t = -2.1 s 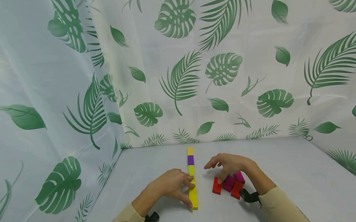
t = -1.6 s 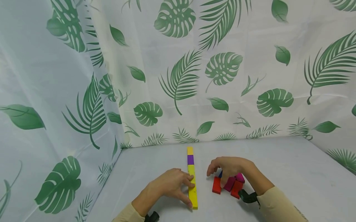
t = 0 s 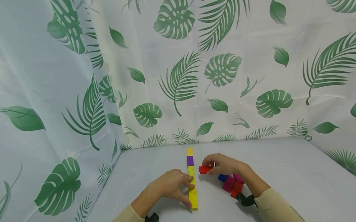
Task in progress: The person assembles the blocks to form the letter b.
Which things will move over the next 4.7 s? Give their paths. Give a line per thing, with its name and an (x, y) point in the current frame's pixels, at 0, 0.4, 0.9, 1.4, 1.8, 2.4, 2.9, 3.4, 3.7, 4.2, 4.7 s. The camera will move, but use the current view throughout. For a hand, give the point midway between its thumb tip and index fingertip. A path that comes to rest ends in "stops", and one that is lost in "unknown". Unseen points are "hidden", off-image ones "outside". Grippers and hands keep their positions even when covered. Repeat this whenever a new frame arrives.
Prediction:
red block: (205, 170) (203, 158) (203, 155) (200, 156) (200, 161) (200, 168) stops
right hand: (210, 171) (206, 158) (206, 154) (203, 156) (203, 160) (204, 167) stops

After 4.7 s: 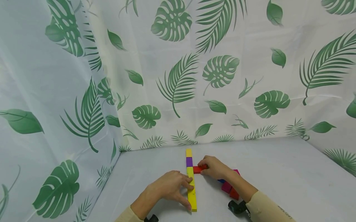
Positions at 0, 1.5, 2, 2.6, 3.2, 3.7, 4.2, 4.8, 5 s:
blue block: (221, 181) (221, 181) (221, 181) (221, 181) (221, 181) (221, 181) (220, 174) stops
right hand: (205, 169) (207, 163) (214, 161) (219, 162) (221, 169) (224, 174) (224, 174) (222, 175) (220, 174)

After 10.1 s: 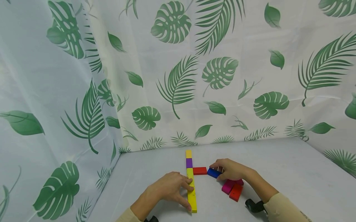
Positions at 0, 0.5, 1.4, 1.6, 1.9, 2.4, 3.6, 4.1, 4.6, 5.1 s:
magenta block: (228, 187) (228, 187) (228, 187) (228, 187) (228, 187) (228, 187) (227, 186) (227, 187) (225, 185) (223, 176)
right hand: (218, 174) (218, 172) (221, 169) (222, 169) (225, 169) (225, 172) (230, 186) (231, 189) (230, 188) (222, 175)

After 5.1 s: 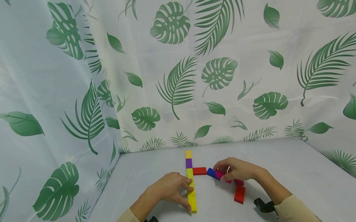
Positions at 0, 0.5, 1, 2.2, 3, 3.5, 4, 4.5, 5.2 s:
magenta block: (222, 176) (223, 172) (225, 174) (230, 183) (228, 184) stops
right hand: (222, 175) (222, 171) (224, 173) (231, 180) (233, 183) stops

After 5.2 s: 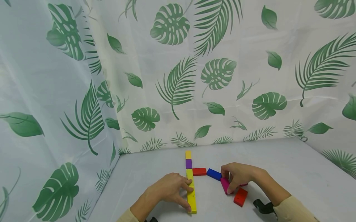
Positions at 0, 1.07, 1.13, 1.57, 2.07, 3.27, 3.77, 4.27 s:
magenta block: (244, 184) (244, 184) (244, 184) (244, 184) (244, 184) (239, 179) (239, 179) (237, 174)
right hand: (231, 184) (231, 184) (230, 184) (232, 174) (236, 171) (239, 177) (239, 178) (238, 173)

